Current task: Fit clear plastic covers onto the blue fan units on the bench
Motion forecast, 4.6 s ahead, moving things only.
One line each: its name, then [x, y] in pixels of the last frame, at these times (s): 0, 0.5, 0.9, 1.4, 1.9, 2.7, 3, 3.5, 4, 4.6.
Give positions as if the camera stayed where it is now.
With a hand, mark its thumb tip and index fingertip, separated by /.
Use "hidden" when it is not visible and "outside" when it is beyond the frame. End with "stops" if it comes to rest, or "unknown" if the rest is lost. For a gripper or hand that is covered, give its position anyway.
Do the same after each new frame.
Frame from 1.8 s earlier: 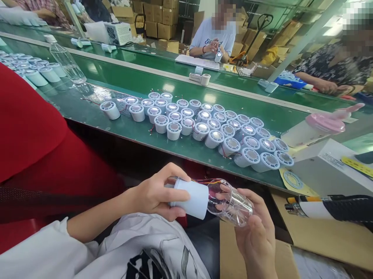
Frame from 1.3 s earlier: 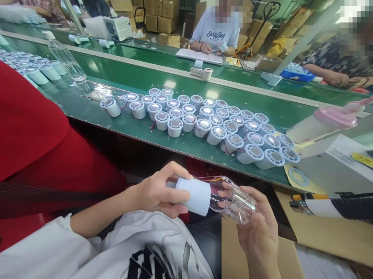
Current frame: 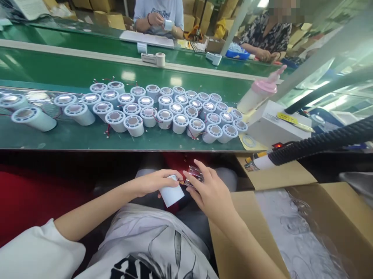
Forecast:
blue fan unit: [171, 191] [182, 188] [184, 187] [186, 192] [186, 195] [185, 197] [186, 197] [194, 193] [230, 170] [227, 172]
clear plastic cover: [195, 176] [191, 188] [190, 189] [191, 193] [190, 196] [190, 199] [191, 198] [199, 196] [234, 175] [245, 188]
left hand: [180, 183]/[183, 182] [180, 204]/[191, 176] [181, 202]/[191, 172] [177, 212]/[194, 175] [176, 213]/[194, 179] [174, 213]/[194, 183] [177, 213]/[194, 182] [184, 208]/[202, 173] [225, 176]/[241, 161] [216, 177]/[244, 172]
right hand: [193, 186]/[184, 176] [196, 178]/[199, 190] [191, 205]/[193, 185] [195, 205]/[197, 185] [199, 194]/[196, 185] [197, 178]/[183, 203] [199, 177]/[187, 209] [211, 179]/[200, 192] [240, 170]/[225, 172] [259, 177]/[243, 184]

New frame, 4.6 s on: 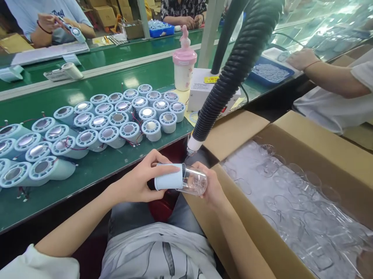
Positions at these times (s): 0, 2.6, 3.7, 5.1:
clear plastic cover: [194, 181] hidden [141, 221] [131, 236]
blue fan unit: [51, 168] [50, 176] [131, 221] [128, 236]
left hand: [163, 186]/[180, 170] [59, 180]/[44, 175] [142, 234]/[141, 202] [132, 259]/[139, 207]

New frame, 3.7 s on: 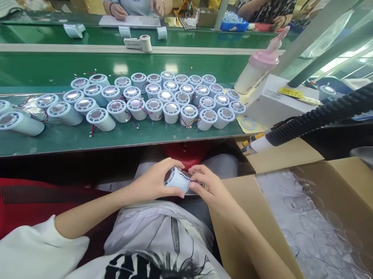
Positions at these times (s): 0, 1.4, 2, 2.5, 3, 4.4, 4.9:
clear plastic cover: [189, 184] [187, 189] [189, 192] [191, 193] [187, 185] [166, 55] [154, 56]
blue fan unit: [178, 181] [179, 189] [182, 191] [183, 192] [183, 185] [166, 54] [154, 55]
left hand: [185, 194]/[185, 171] [179, 207]/[193, 172] [177, 208]/[193, 174] [177, 208]/[194, 178] [182, 201]/[191, 167] [178, 53]/[169, 56] [152, 118]/[152, 114]
right hand: [189, 184]/[190, 189] [197, 195]/[195, 179] [202, 179]/[196, 182] [199, 172]/[187, 192] [197, 195]/[195, 182] unknown

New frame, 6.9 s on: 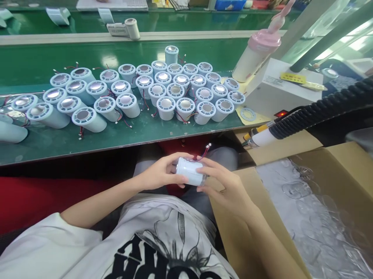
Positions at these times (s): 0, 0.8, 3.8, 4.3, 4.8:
blue fan unit: [189, 171] [192, 180] [153, 28] stops
clear plastic cover: [196, 174] [199, 181] [153, 30] stops
blue fan unit: [166, 108] [166, 108] [166, 108] [163, 109] [173, 151]
left hand: [189, 182]/[194, 158] [185, 200]/[200, 163] [165, 80]/[153, 79] [159, 118]/[170, 100] [178, 128]/[182, 144]
right hand: [200, 187]/[197, 171] [204, 191]/[203, 170] [278, 201]/[280, 195] [272, 189]/[277, 181] unknown

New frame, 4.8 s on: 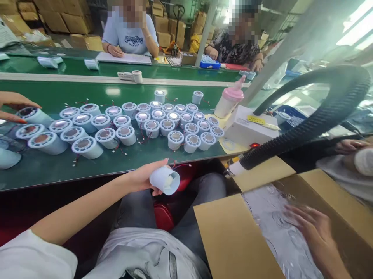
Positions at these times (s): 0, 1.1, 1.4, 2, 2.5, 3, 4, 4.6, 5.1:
blue fan unit: [165, 180] [176, 198] [182, 194] [186, 199] [187, 205] [186, 207] [206, 188] [218, 179] [210, 206]
clear plastic cover: hidden [195, 193] [193, 201] [193, 202] [193, 207] [192, 209] [211, 192] [225, 183] [218, 209]
left hand: [170, 159]/[173, 174] [186, 195]/[187, 195] [184, 214]/[190, 186] [185, 211]/[191, 184] [180, 229]/[195, 190] [177, 230]/[194, 191] [200, 200]/[209, 173] [207, 190]/[216, 169] [193, 224]/[214, 197]

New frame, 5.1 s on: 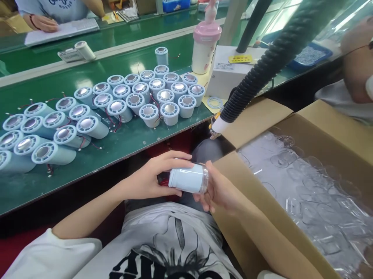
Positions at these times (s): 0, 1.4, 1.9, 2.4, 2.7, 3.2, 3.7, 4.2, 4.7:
blue fan unit: [186, 179] hidden [106, 60] stops
clear plastic cover: [194, 180] hidden [108, 62] stops
blue fan unit: [150, 115] [150, 115] [150, 115] [133, 137] [151, 182] [164, 173] [171, 175] [169, 181] [169, 184]
clear plastic cover: hidden hidden hidden [219, 175] [172, 169] [176, 176] [176, 176] [177, 180] [178, 184]
right hand: [203, 157]/[193, 188] [267, 174]/[255, 166] unknown

